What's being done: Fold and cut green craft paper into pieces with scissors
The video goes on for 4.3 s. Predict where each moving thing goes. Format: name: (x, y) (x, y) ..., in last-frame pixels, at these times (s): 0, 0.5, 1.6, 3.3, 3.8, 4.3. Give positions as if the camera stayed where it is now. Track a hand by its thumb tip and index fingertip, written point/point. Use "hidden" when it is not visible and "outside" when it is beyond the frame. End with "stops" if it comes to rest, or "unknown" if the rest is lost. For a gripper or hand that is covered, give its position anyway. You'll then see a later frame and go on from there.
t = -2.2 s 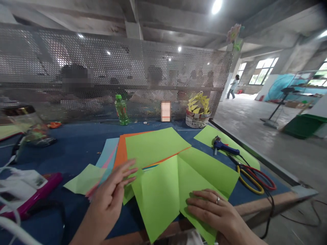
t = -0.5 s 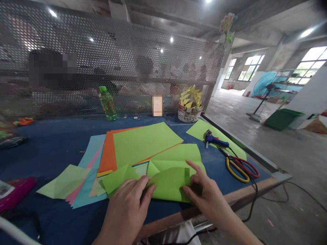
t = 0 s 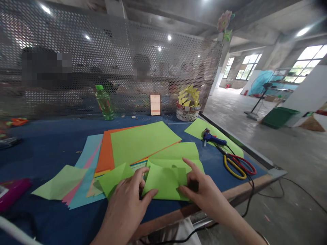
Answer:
left hand: (151, 185)/(148, 171) (150, 188)/(149, 175) (166, 217)/(176, 201) unknown
right hand: (185, 186)/(184, 160) (185, 189)/(183, 162) (186, 189)/(184, 163) (203, 190)/(200, 166) (232, 163)/(232, 157) (238, 168)/(237, 155)

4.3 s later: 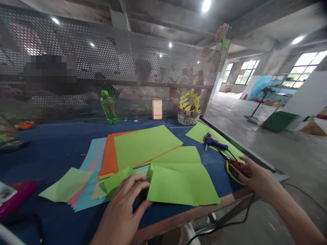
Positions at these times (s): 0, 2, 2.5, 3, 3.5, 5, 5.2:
large creased green paper sheet: (180, 177) (155, 171) (156, 191) (155, 203) (155, 205) (147, 210) (148, 210)
scissors with red and yellow handles: (234, 167) hidden (243, 223) (217, 213) hidden (196, 221) (194, 224)
left hand: (148, 197)/(149, 187) (138, 172)/(138, 157) (144, 169)/(147, 155) (148, 170)/(150, 160) (153, 174)/(153, 162) (152, 178)/(157, 164) (154, 179)/(158, 164)

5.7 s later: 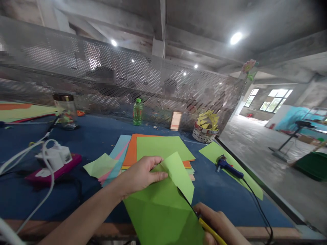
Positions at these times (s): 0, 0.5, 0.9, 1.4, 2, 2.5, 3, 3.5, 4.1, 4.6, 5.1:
large creased green paper sheet: (162, 204) (162, 204) (163, 206) (162, 206) (161, 210) (160, 210) (161, 207) (161, 208) (158, 207) stops
scissors with red and yellow handles: (202, 222) (201, 222) (201, 223) (198, 220) (196, 219) (194, 220) (193, 216) (193, 213) (191, 212) (190, 210) (190, 208)
left hand: (173, 177)/(175, 168) (172, 174)/(173, 165) (175, 180)/(176, 172) (176, 181)/(178, 175) (174, 185)/(178, 178) (176, 186)/(180, 180) (174, 178)/(174, 180) (175, 182)/(174, 186) (174, 183)/(172, 187) (175, 186)/(172, 192) (177, 176)/(168, 191)
right hand: (200, 233)/(195, 228) (204, 235)/(194, 228) (213, 237)/(191, 228) (202, 233)/(191, 225) (199, 238)/(188, 226) (190, 235)/(185, 224) (190, 230)/(181, 218) (193, 228)/(179, 210) (186, 233)/(185, 217) (183, 224)/(184, 214) (181, 225)/(182, 212)

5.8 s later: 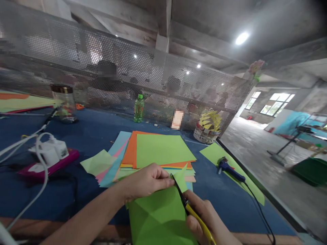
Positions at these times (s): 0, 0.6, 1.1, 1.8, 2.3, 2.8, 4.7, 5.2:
large creased green paper sheet: (158, 214) (154, 213) (151, 218) (176, 169) (193, 150) (188, 151) (185, 154) (185, 154)
small green paper square: hidden hidden hidden (139, 181) (139, 181) (139, 181) (136, 185) (133, 177)
green paper rectangle: hidden hidden (185, 206) (185, 206) (185, 206) (185, 206) (173, 204) (175, 194)
scissors with red and yellow handles: (190, 210) (186, 207) (187, 203) (227, 183) (237, 177) (228, 187) (224, 193) (224, 193)
left hand: (178, 182)/(162, 191) (173, 181)/(157, 190) (174, 188)/(156, 197) (149, 137)/(151, 143) (196, 176)/(205, 173) (186, 170)/(186, 164) (130, 231)/(135, 198) (116, 191)/(129, 177)
right hand: (186, 220)/(183, 214) (180, 213)/(179, 213) (182, 205)/(179, 211) (219, 179)/(217, 169) (230, 176)/(228, 167) (223, 187)/(222, 180) (187, 236)/(179, 210) (188, 218)/(178, 201)

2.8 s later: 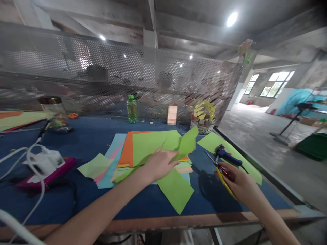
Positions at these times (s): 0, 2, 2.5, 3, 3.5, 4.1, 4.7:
small green paper square: (123, 176) (130, 183) (126, 176) (155, 192) (156, 191) (156, 196) (157, 197)
green paper rectangle: (176, 189) (166, 196) (162, 186) (148, 178) (151, 178) stops
scissors with red and yellow handles: (223, 173) (220, 180) stops
left hand: (180, 162)/(180, 156) (129, 225)/(131, 194) (111, 191)/(122, 176) (131, 213)/(154, 198) (140, 215)/(158, 199) (147, 223)/(160, 206) (148, 222)/(161, 206)
right hand: (218, 173)/(218, 167) (185, 222)/(175, 200) (182, 206)/(171, 192) (170, 209)/(169, 208) (184, 203)/(170, 193) (188, 207)/(171, 198) (189, 209)/(171, 201)

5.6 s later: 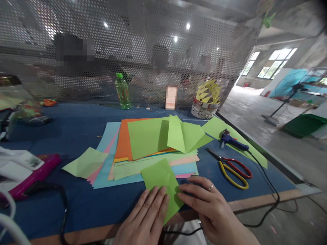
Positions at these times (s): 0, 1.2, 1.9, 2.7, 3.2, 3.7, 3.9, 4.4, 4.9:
small green paper square: (165, 195) (164, 198) (166, 188) (164, 188) (162, 208) (160, 192) (153, 173) (148, 163) (151, 149)
green paper rectangle: (159, 176) (158, 177) (159, 175) (157, 176) (144, 189) (153, 166) (141, 153) (136, 142) (140, 132)
scissors with red and yellow handles: (229, 167) (229, 167) (229, 167) (229, 167) (229, 167) (229, 167) (229, 167) (229, 167) (194, 160)
right hand: (199, 205)/(178, 197) (195, 208)/(177, 199) (195, 206)/(178, 200) (182, 199)/(174, 198) (189, 215)/(177, 207) (183, 204)/(174, 199) (213, 179)/(206, 174) (235, 174)/(228, 161) (182, 158)/(178, 154)

